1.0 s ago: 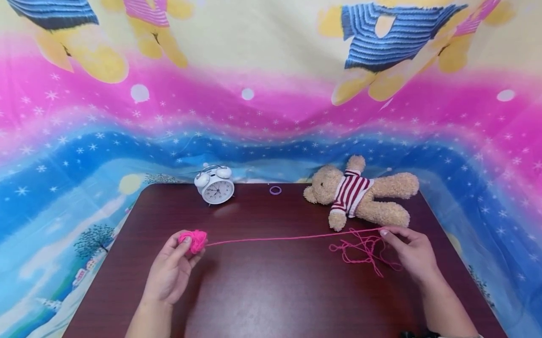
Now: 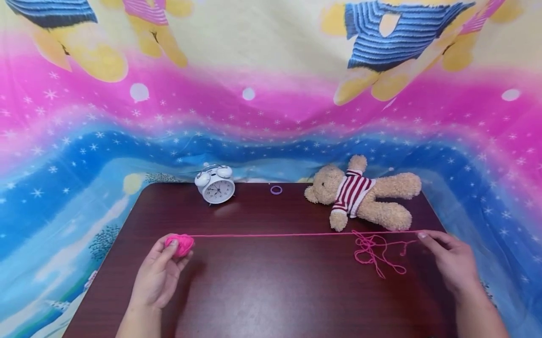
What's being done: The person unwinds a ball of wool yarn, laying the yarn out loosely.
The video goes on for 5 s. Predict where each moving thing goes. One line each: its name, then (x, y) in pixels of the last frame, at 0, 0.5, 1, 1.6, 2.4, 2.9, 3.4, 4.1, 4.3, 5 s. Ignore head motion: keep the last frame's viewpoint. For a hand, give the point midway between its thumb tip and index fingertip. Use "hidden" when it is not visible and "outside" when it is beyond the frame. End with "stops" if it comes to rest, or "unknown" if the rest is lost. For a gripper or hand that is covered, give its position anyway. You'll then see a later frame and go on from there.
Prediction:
pink ball of yarn: (180, 245) (175, 246) (172, 249) (167, 246) (168, 246) (174, 246) (183, 243) (218, 239) (225, 238) (253, 236)
left hand: (175, 237) (171, 237) (165, 241) (157, 241) (157, 243) (163, 240) (173, 238) (208, 233) (215, 232) (245, 230)
right hand: (412, 233) (420, 236) (427, 237) (429, 243) (401, 246) (384, 248) (374, 248) (341, 239) (333, 238) (292, 238)

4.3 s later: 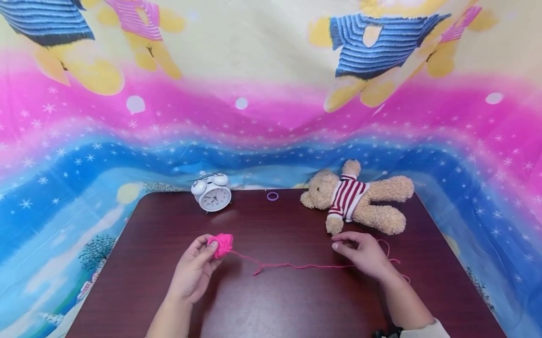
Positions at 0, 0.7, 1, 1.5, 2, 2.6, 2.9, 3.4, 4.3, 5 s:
pink ball of yarn: (221, 245) (249, 242) (257, 241) (263, 239) (259, 243) (250, 246) (245, 246) (234, 247) (219, 247) (204, 248)
left hand: (212, 240) (241, 237) (249, 236) (255, 235) (253, 236) (244, 240) (238, 241) (227, 241) (212, 241) (198, 241)
right hand: (329, 242) (288, 243) (274, 247) (268, 250) (275, 246) (291, 238) (306, 236) (325, 231) (358, 235) (380, 234)

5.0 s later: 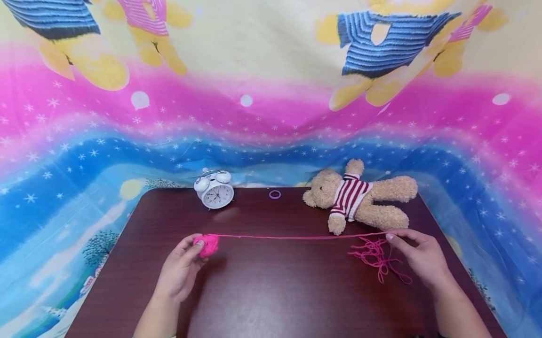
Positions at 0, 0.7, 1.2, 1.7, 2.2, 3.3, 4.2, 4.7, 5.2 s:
pink ball of yarn: (207, 245) (187, 245) (177, 247) (174, 248) (179, 247) (186, 245) (210, 243) (221, 241) (232, 241)
left hand: (200, 238) (180, 238) (168, 239) (165, 240) (171, 239) (178, 237) (202, 236) (213, 234) (225, 234)
right hand: (383, 234) (410, 238) (427, 241) (429, 243) (406, 247) (378, 248) (344, 240) (325, 238) (305, 237)

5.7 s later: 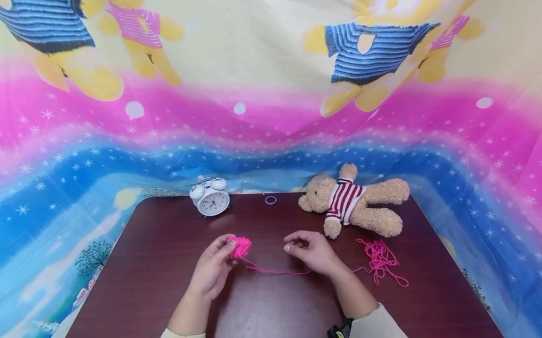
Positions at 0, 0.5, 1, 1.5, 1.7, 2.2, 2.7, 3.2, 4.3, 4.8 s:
pink ball of yarn: (240, 248) (251, 246) (253, 245) (251, 246) (248, 248) (242, 248) (234, 248) (229, 247) (207, 248) (200, 250)
left hand: (231, 240) (243, 238) (245, 239) (243, 240) (240, 240) (234, 242) (227, 241) (222, 241) (200, 241) (193, 242)
right hand: (281, 245) (259, 254) (254, 259) (259, 255) (265, 253) (280, 245) (294, 240) (310, 234) (353, 236) (377, 234)

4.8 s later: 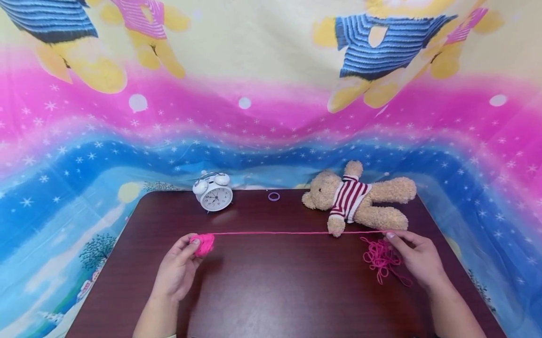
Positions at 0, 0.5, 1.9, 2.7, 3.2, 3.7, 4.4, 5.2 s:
pink ball of yarn: (202, 245) (196, 245) (198, 246) (202, 244) (215, 242) (225, 241) (244, 237) (258, 236)
left hand: (196, 237) (189, 237) (191, 237) (195, 237) (207, 235) (219, 233) (237, 230) (250, 228)
right hand: (382, 233) (399, 237) (386, 254) (365, 248) (342, 242) (321, 240) (286, 237) (260, 244)

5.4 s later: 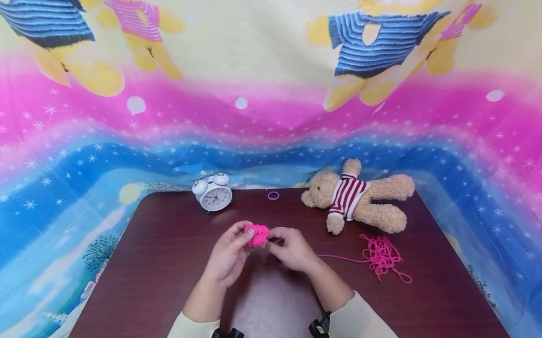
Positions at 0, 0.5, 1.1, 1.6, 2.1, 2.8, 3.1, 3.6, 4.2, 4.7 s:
pink ball of yarn: (257, 235) (252, 236) (247, 238) (242, 239) (238, 238) (230, 238) (228, 240) (222, 240) (213, 242) (210, 246)
left hand: (249, 228) (244, 229) (239, 231) (235, 232) (229, 233) (223, 233) (221, 233) (214, 234) (206, 235) (204, 236)
right hand: (260, 242) (268, 242) (286, 240) (299, 238) (314, 237) (336, 235) (347, 236) (362, 236) (386, 236) (395, 234)

